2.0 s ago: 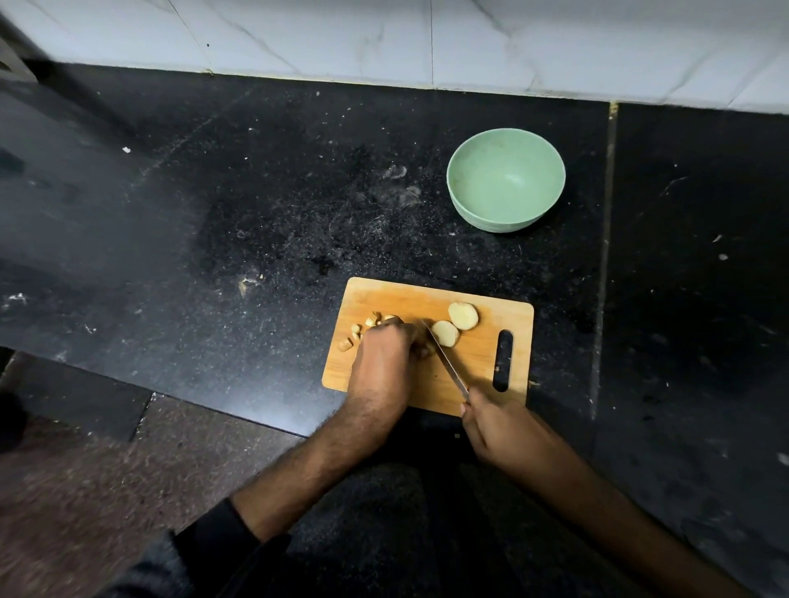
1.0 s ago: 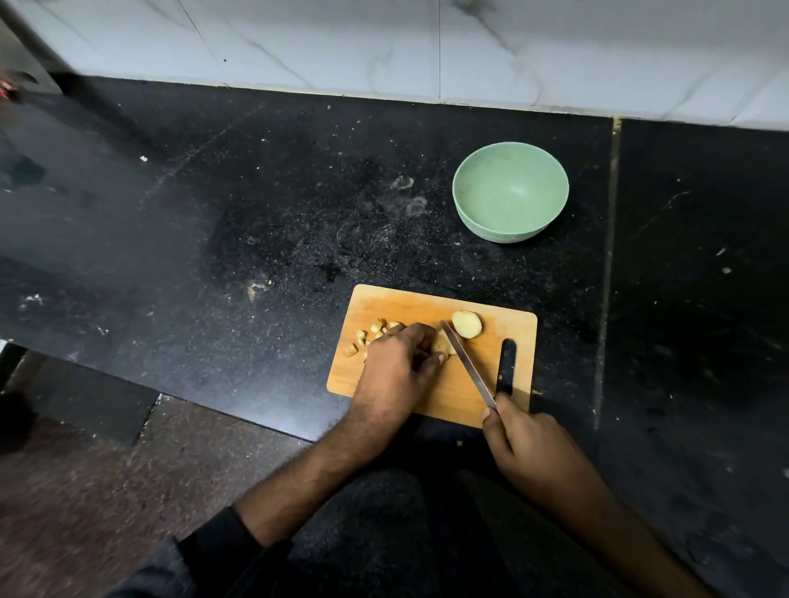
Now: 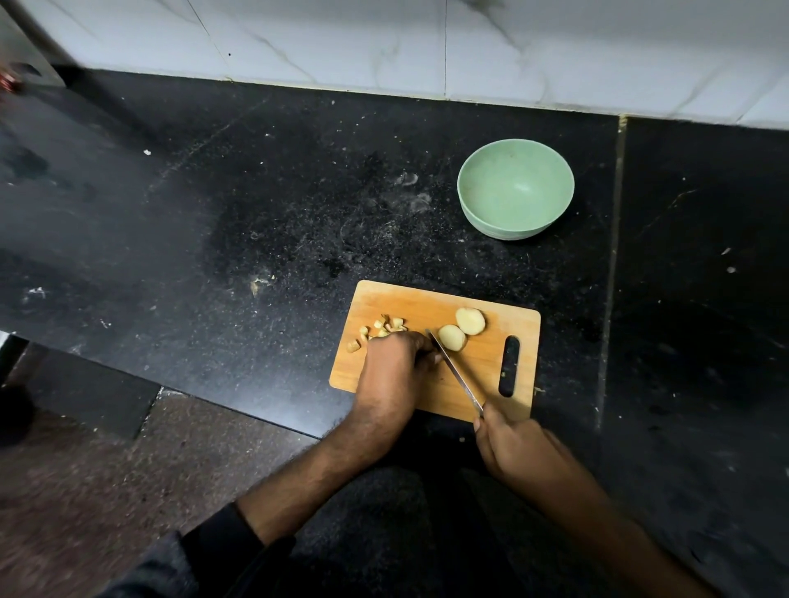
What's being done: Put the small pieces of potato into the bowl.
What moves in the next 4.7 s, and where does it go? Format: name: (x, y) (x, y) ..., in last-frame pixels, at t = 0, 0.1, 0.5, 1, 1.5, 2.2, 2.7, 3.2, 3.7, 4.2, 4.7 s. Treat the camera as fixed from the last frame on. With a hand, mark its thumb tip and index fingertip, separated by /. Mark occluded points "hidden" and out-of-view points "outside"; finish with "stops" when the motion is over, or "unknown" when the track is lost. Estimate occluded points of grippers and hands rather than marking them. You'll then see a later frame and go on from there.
kitchen knife: (465, 386) (467, 388) (472, 379) (469, 372) (468, 382) (470, 378) (466, 384) (466, 388) (466, 388) (450, 373) (473, 401)
left hand: (436, 352)/(440, 350) (435, 352)/(439, 351) (436, 356)/(436, 344) (437, 353)/(437, 348) (440, 357)/(435, 333) (435, 352)/(438, 351) (434, 355)/(438, 349) (435, 356)/(438, 348) (431, 352)/(440, 350) (428, 354)/(437, 351) (428, 348)/(434, 344)
right hand: (469, 416)/(476, 426) (469, 417)/(476, 424) (476, 412)/(482, 418) (474, 406)/(481, 414) (473, 410)/(474, 412) (474, 408)/(475, 413) (471, 414)/(472, 414) (471, 419)/(475, 425) (467, 416)/(475, 425) (449, 403)/(453, 404) (482, 432)/(485, 428)

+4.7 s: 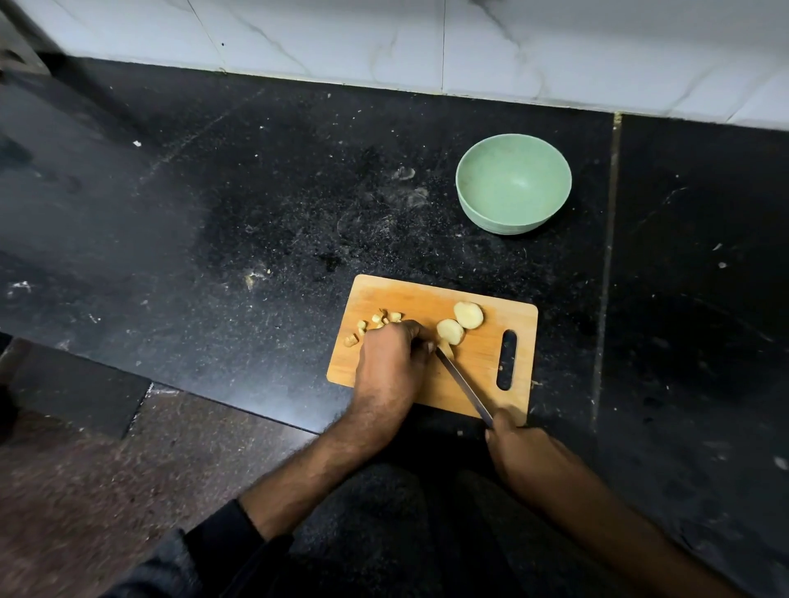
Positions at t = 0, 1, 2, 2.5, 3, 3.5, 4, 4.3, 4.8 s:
kitchen knife: (471, 395) (504, 392) (471, 388) (469, 389) (462, 385) (464, 382) (473, 400) (487, 416) (457, 389)
pale potato piece: (444, 349) (461, 362) (431, 355) (437, 354) (433, 350) (434, 349) (434, 349) (433, 354) (431, 355)
left hand: (426, 342)/(433, 338) (469, 372)/(450, 331) (441, 362)/(431, 338) (438, 358)/(431, 330) (435, 353)/(431, 328) (435, 356)/(433, 337) (439, 352)/(432, 321) (440, 356)/(429, 329) (430, 359)/(423, 349)
right hand: (481, 425)/(483, 422) (512, 420)/(511, 426) (473, 415)/(475, 418) (476, 419)/(475, 410) (473, 415)/(474, 410) (475, 415)/(471, 409) (487, 441)/(487, 432) (499, 451)/(508, 461) (466, 421)/(474, 421)

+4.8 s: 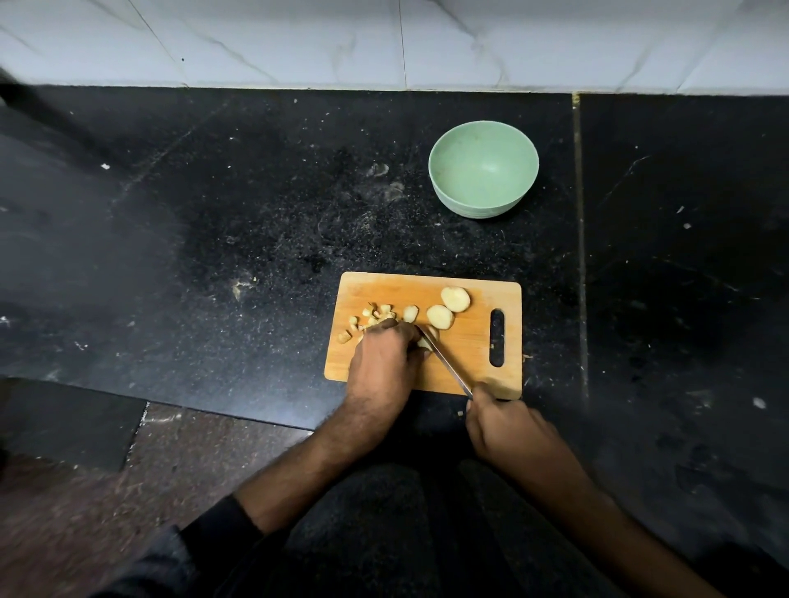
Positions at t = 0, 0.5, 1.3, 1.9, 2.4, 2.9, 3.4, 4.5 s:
kitchen knife: (452, 371) (458, 383) (445, 375) (474, 401) (480, 382) (478, 382) (472, 383) (486, 390)
pale potato piece: (424, 342) (425, 340) (425, 341) (425, 340) (426, 342) (431, 348) (425, 344) (442, 348)
left hand: (424, 346)/(416, 337) (422, 344)/(418, 333) (414, 347)/(414, 341) (412, 342)/(417, 326) (422, 347)/(425, 325) (441, 362)/(420, 339) (424, 346)/(424, 321) (449, 346)/(438, 334)
right hand: (465, 399)/(473, 400) (480, 421)/(479, 417) (458, 403)/(465, 404) (491, 436)/(501, 440) (494, 411)/(499, 417) (491, 411)/(497, 417) (484, 413)/(490, 420) (492, 420)/(500, 427)

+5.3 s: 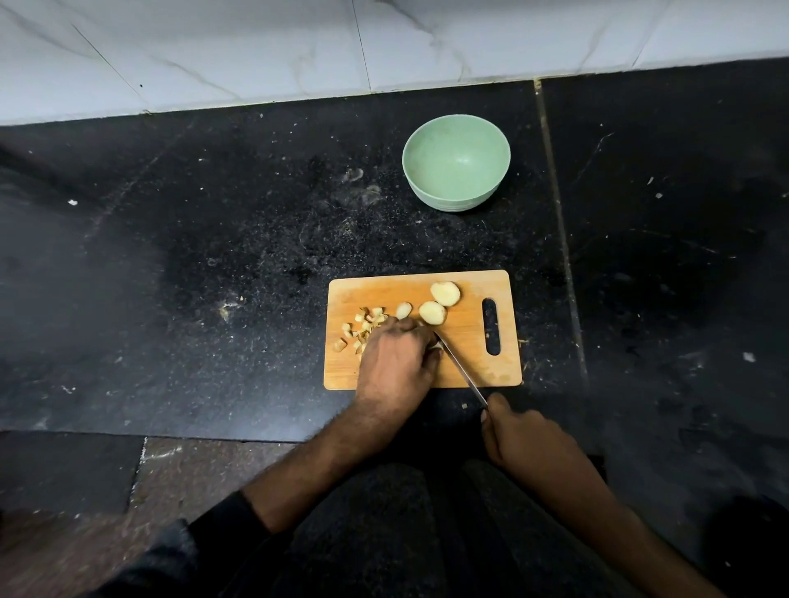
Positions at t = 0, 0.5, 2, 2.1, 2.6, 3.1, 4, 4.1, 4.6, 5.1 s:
kitchen knife: (467, 377) (483, 395) (473, 387) (474, 380) (464, 364) (459, 363) (469, 373) (471, 373) (488, 371) (477, 373)
left hand: (437, 342)/(432, 333) (440, 352)/(427, 335) (411, 347)/(417, 329) (396, 336)/(403, 322) (404, 349)/(395, 328) (397, 335)/(395, 325) (382, 326)/(401, 304) (390, 325)/(404, 310) (441, 331)/(444, 321) (441, 342)/(446, 334)
right hand: (479, 407)/(490, 418) (499, 427)/(511, 437) (489, 415)/(497, 418) (489, 410)/(500, 416) (478, 390)/(484, 396) (471, 384)/(474, 387) (482, 399)/(486, 396) (483, 399)/(485, 392) (497, 401)/(501, 394) (487, 403)/(493, 405)

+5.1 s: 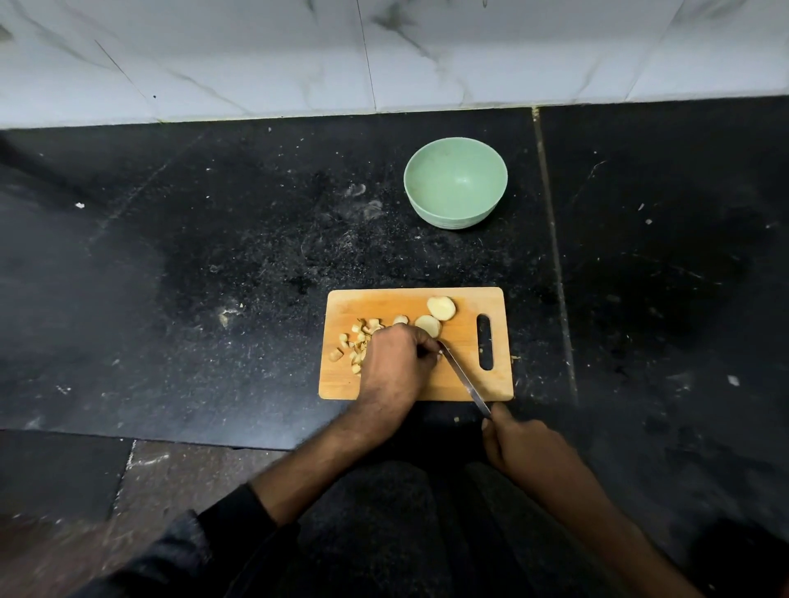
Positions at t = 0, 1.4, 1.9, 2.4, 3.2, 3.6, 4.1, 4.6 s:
kitchen knife: (470, 387) (471, 374) (477, 381) (471, 390) (483, 384) (467, 391) (460, 388) (467, 367)
left hand: (435, 355)/(440, 347) (411, 334)/(420, 327) (445, 346)/(440, 340) (431, 354)/(439, 353) (426, 342)/(421, 340) (423, 353)/(426, 345) (416, 339)/(404, 332) (399, 324)/(400, 307)
right hand: (479, 417)/(484, 420) (481, 398)/(484, 404) (488, 407)/(490, 403) (481, 420)/(490, 421) (496, 416)/(502, 426) (482, 415)/(493, 420) (474, 411)/(478, 411) (479, 390)/(480, 392)

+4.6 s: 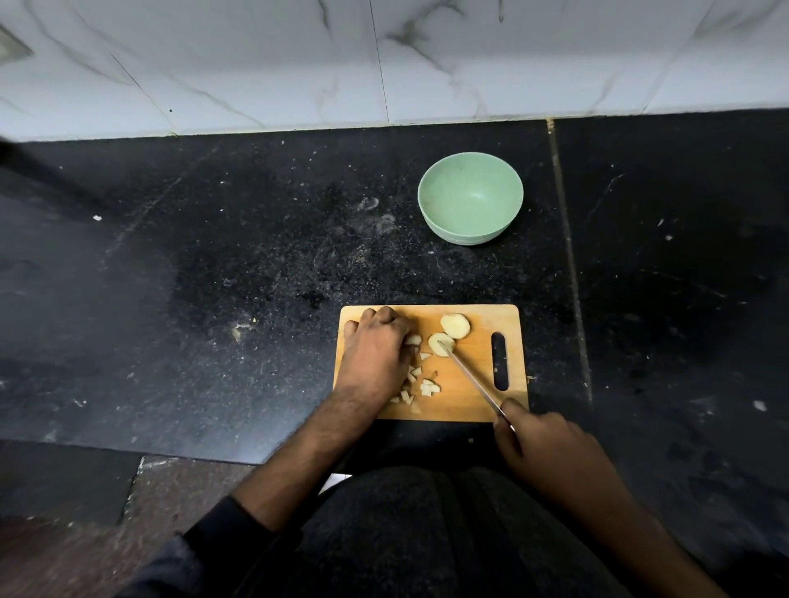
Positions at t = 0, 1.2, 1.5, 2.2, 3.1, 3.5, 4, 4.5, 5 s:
kitchen knife: (482, 388) (480, 399) (480, 410) (513, 407) (497, 405) (508, 427) (520, 402) (493, 399) (494, 393)
small potato end slice: (413, 339) (456, 368) (452, 365) (461, 369) (463, 365) (471, 372) (467, 373) hidden hidden
left hand: (412, 341)/(413, 324) (449, 361)/(452, 360) (451, 363)/(452, 360) (481, 379)/(459, 352) (456, 373)/(455, 350) (456, 371)/(455, 357) (483, 369)/(472, 350) (423, 357)/(411, 356) (456, 350)/(434, 326)
right hand: (494, 413)/(495, 414) (484, 434)/(491, 445) (486, 445)/(494, 458) (524, 442)/(536, 462) (510, 435)/(520, 444) (522, 465)/(540, 479) (532, 436)/(543, 454) (506, 425)/(508, 433) (504, 417)/(506, 424)

